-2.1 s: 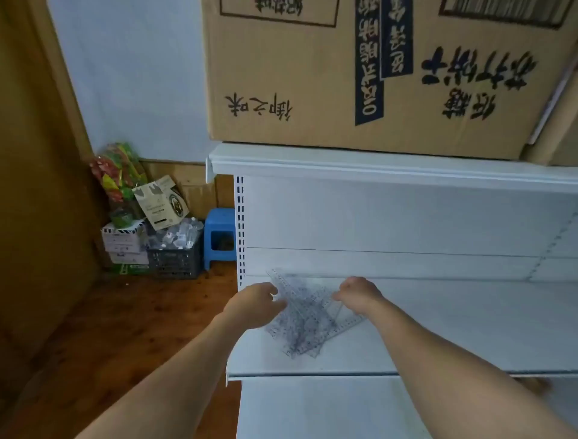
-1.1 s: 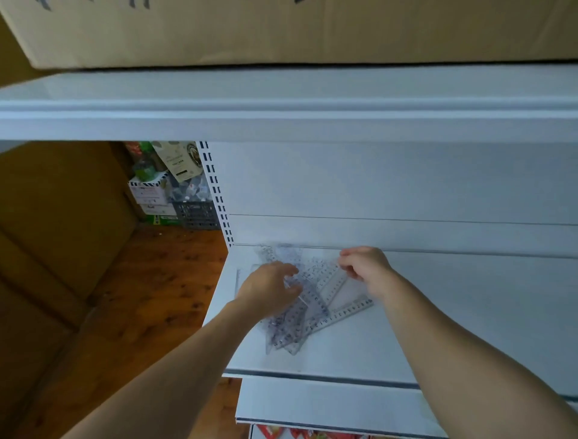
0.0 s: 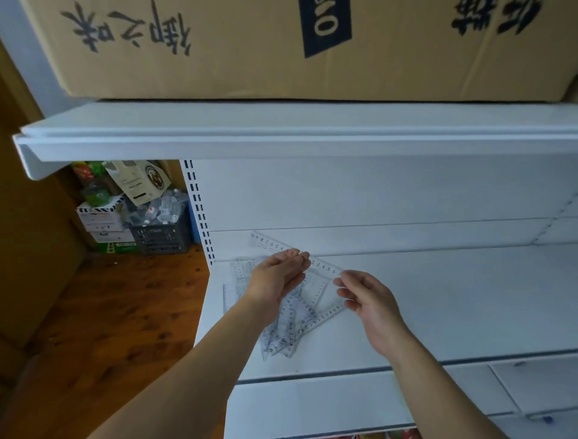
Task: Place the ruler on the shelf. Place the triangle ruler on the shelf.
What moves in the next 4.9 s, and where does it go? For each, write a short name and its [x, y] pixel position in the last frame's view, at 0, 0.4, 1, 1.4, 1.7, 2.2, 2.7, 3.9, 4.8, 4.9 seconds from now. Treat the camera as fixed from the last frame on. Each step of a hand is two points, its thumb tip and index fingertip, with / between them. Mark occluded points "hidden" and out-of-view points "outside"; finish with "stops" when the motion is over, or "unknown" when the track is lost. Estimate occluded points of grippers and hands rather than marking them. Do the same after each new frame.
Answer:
clear straight ruler: [300, 257] [404, 316] outside outside outside outside outside outside outside outside
left hand: [301, 256]/[300, 253] [357, 299]/[358, 295] outside outside outside outside outside outside outside/[561, 397] outside/[537, 436]
right hand: [342, 276]/[339, 276] [454, 335]/[452, 332] outside outside outside outside outside outside [544, 314]/[521, 301] [527, 333]/[500, 318]

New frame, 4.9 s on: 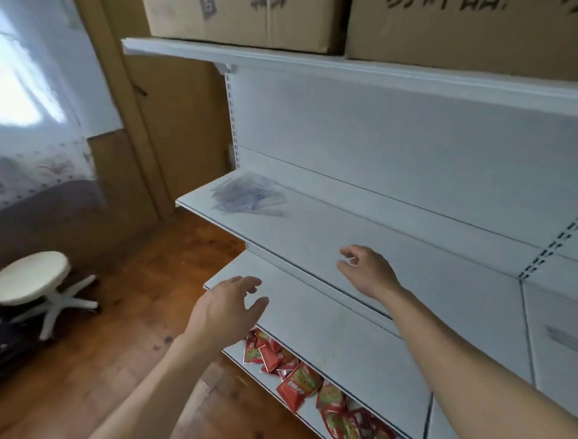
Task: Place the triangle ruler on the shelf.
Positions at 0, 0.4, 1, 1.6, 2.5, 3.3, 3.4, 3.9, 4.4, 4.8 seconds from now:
clear triangle ruler with faint markings: hidden hidden hidden hidden [219, 152] [294, 255] [317, 291] outside outside outside
left hand: [269, 292]/[264, 276] [220, 262]/[218, 253] [218, 200]/[220, 195] [225, 180]/[231, 179] [247, 180]/[251, 177] [320, 271]/[323, 274] [339, 304]/[340, 307] outside outside outside
right hand: [339, 260]/[339, 250] [268, 235]/[271, 228] [251, 192]/[257, 185] [250, 184]/[257, 185] [253, 173]/[253, 174] [332, 297]/[323, 292] [358, 338]/[347, 332] outside outside outside

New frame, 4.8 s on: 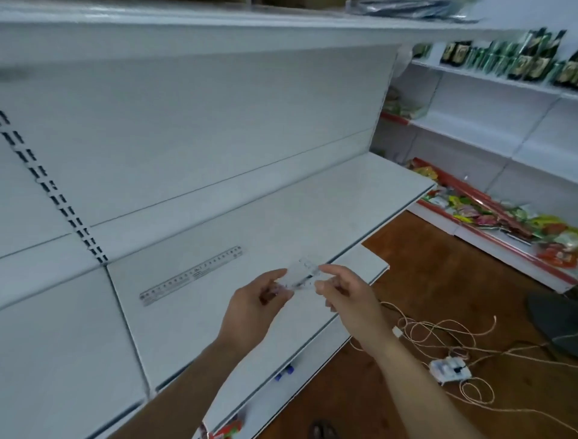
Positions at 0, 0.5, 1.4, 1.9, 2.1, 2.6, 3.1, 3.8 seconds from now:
clear triangle ruler with faint markings: [303, 276] [295, 232] stops
left hand: [290, 292]/[287, 272] [289, 240]/[279, 231] [288, 238]/[275, 228] [281, 244]/[271, 233] [237, 278]/[228, 269] outside unknown
right hand: [317, 281]/[316, 268] [309, 234]/[306, 223] [304, 230]/[300, 220] [295, 221]/[290, 215] [244, 239]/[236, 234] outside unknown

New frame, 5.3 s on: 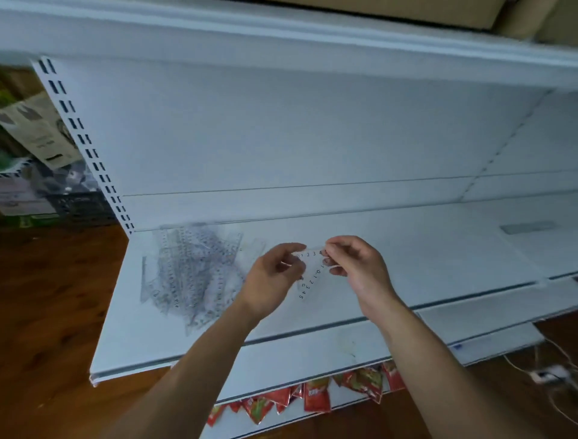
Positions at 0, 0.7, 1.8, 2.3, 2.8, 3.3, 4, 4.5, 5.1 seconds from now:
clear triangle ruler with black markings: [309, 268] outside outside outside outside outside stops
left hand: [303, 264]/[307, 248] [570, 325]/outside outside outside outside outside/[576, 216] outside/[577, 217] outside outside/[553, 372]
right hand: [327, 246]/[327, 243] outside outside outside outside outside outside outside [541, 293]/[514, 280]

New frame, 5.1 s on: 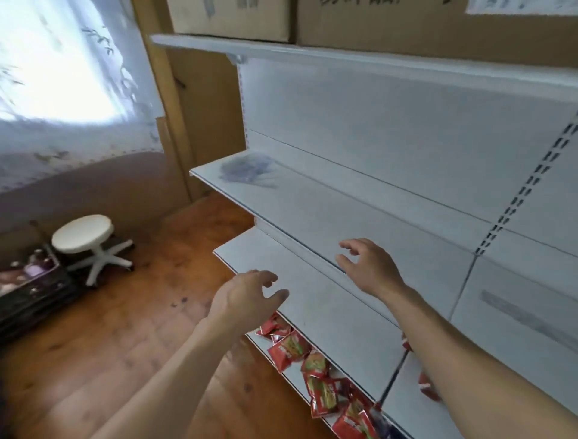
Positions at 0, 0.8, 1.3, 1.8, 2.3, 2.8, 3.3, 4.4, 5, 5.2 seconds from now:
clear triangle ruler with black markings: hidden hidden hidden hidden hidden [256, 160] [266, 190] outside outside outside
left hand: [289, 285]/[279, 272] [218, 185]/[215, 184] [223, 156]/[225, 155] [229, 153]/[234, 151] [234, 156]/[240, 155] [249, 149]/[255, 154] [268, 180]/[285, 181] [483, 421]/[505, 418] outside outside
right hand: [338, 253]/[339, 242] [241, 174]/[244, 169] [245, 161]/[257, 157] [248, 159]/[255, 162] [257, 152]/[256, 157] [263, 159]/[260, 147] [274, 186]/[263, 177] outside outside outside

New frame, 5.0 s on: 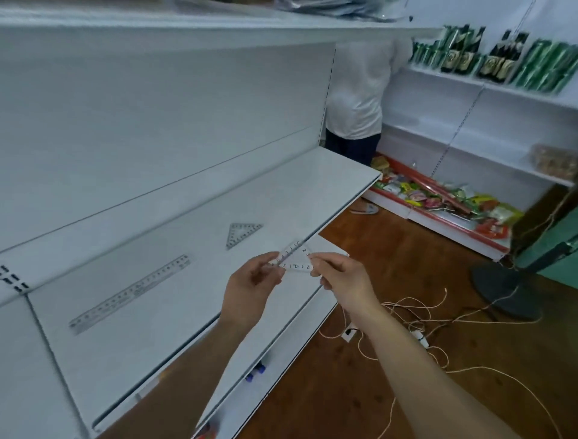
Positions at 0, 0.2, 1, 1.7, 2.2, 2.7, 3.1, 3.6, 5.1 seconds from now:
clear triangle ruler with black markings: [294, 258] [274, 240] [242, 229] [242, 230] [242, 230] [242, 230] [240, 233] [240, 233] hidden
left hand: [282, 269]/[279, 255] [264, 253]/[261, 241] [234, 237]/[223, 233] [235, 238]/[224, 233] [235, 239]/[222, 234] [235, 239]/[222, 235] [231, 252]/[215, 243] outside unknown
right hand: [314, 259]/[308, 257] [292, 237]/[288, 232] [259, 226]/[255, 218] [259, 229]/[254, 221] [258, 228]/[254, 221] [258, 228]/[254, 221] [251, 218]/[246, 215] outside unknown

